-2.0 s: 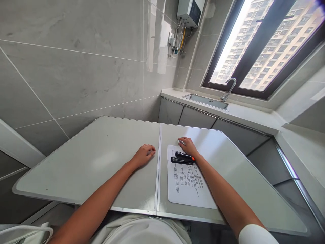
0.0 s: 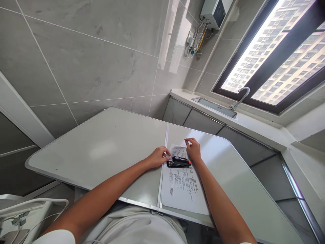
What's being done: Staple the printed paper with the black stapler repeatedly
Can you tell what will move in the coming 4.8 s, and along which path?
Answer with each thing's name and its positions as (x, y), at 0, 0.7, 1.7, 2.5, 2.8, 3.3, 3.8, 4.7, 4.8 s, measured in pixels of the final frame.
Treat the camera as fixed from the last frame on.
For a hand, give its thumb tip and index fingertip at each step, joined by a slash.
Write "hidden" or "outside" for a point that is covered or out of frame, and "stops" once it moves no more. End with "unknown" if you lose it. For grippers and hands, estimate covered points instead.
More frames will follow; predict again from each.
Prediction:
black stapler: (179, 163) (179, 163) (179, 163) (179, 163) (179, 163) (179, 163) (179, 163) (165, 149) (164, 149)
printed paper: (183, 182) (181, 180) (142, 169) (141, 167) (140, 168) (142, 167) (158, 169) (163, 168) (163, 167)
left hand: (170, 159)/(170, 157) (168, 159)/(172, 155) (136, 148)/(139, 144) (129, 139)/(130, 139) (134, 137)/(135, 137) (137, 137)/(137, 137) (146, 151)/(152, 150) (154, 162)/(157, 151) (154, 159)/(156, 150)
right hand: (185, 141)/(183, 141) (185, 140)/(182, 140) (160, 136)/(158, 135) (157, 134)/(157, 137) (156, 145)/(159, 144) (159, 151)/(154, 152) (173, 152)/(169, 153) (166, 153)/(166, 147) (166, 152)/(166, 147)

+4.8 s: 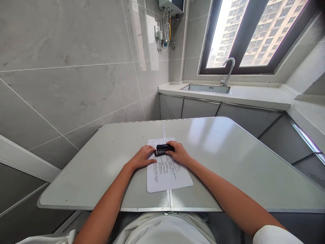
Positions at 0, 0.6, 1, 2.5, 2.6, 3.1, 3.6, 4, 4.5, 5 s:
printed paper: (167, 167) (166, 174) stops
left hand: (157, 162)/(157, 152) (156, 157)/(157, 154) (156, 156)/(156, 154) (149, 151)/(155, 147) (149, 150)/(154, 147) (145, 140)/(148, 142) (157, 160)/(156, 162) (155, 153)/(157, 154) (149, 145)/(147, 153) (144, 140)/(146, 136)
right hand: (167, 151)/(165, 146) (167, 151)/(165, 145) (174, 143)/(182, 151) (164, 155)/(157, 157) (164, 155)/(157, 157) (166, 151)/(165, 146) (157, 160)/(152, 159) (167, 144)/(165, 143) (188, 137)/(188, 136) (185, 140)/(183, 140)

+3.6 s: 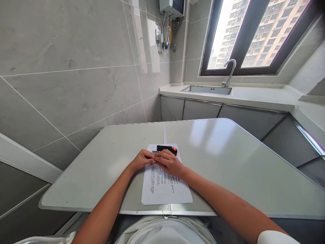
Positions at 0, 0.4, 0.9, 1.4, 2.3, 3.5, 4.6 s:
left hand: (157, 162)/(156, 164) (155, 155)/(157, 156) (150, 147)/(148, 155) (145, 142)/(147, 138) (141, 148)/(141, 150) (156, 153)/(157, 151) (156, 155)/(157, 152)
right hand: (157, 162)/(152, 161) (167, 146)/(165, 145) (189, 139)/(189, 138) (186, 141)/(184, 142) (186, 141)/(184, 141) (167, 153)/(161, 147) (166, 156)/(161, 150)

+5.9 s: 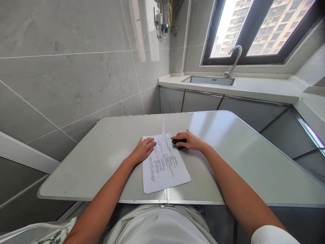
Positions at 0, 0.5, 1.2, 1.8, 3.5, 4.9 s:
black stapler: (179, 142) (177, 143) (176, 145) (174, 145) hidden (181, 157)
printed paper: (164, 163) (163, 164) (162, 164) (161, 164) hidden (188, 178)
left hand: (153, 148)/(157, 144) (162, 161)/(168, 153) (161, 161)/(167, 154) (161, 161)/(167, 154) (143, 139)/(144, 141) (138, 139)/(136, 139)
right hand: (176, 144)/(170, 139) (174, 145)/(168, 141) (173, 146)/(167, 142) (173, 148)/(168, 147) unknown

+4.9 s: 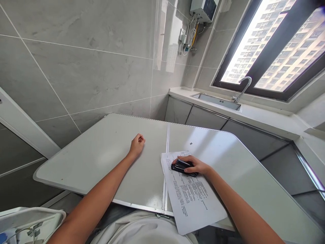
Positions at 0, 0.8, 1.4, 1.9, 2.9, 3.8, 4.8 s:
black stapler: (184, 168) (145, 152) stops
printed paper: (189, 191) (141, 171) (142, 171) (142, 171) (142, 171) (142, 171) (141, 168)
small strip of staples: (191, 143) (191, 143) (188, 143) (147, 130) stops
left hand: (144, 141)/(142, 141) (138, 137)/(140, 137) (138, 142)/(141, 140) (137, 142)/(140, 141) (139, 142)/(138, 140) (137, 138)/(135, 139) (135, 142)/(139, 141)
right hand: (185, 171)/(175, 164) (143, 148)/(142, 148) (189, 143)/(185, 142) (149, 133)/(146, 131) (195, 146)/(192, 148) (178, 149)/(175, 150) (157, 148)/(160, 145)

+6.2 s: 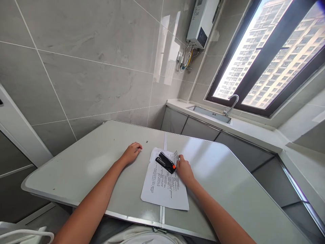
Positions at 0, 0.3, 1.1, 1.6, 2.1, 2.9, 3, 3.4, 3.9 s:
black stapler: (166, 163) (166, 163) (164, 160) (166, 160) (165, 160) (161, 159) (161, 159) (168, 156) (165, 161)
left hand: (140, 149)/(142, 151) (153, 162)/(154, 157) (156, 164)/(158, 158) (157, 163)/(158, 161) (156, 164)/(158, 161) (153, 149)/(158, 153) (153, 151)/(158, 153) (150, 148)/(151, 149) (156, 152)/(156, 158)
right hand: (179, 161)/(177, 159) (177, 157)/(177, 155) (167, 161)/(164, 154) (178, 156)/(179, 165) (171, 158)/(170, 155) (168, 163)/(160, 161) (167, 163)/(160, 162) (170, 159)/(169, 154) (165, 162)/(164, 155)

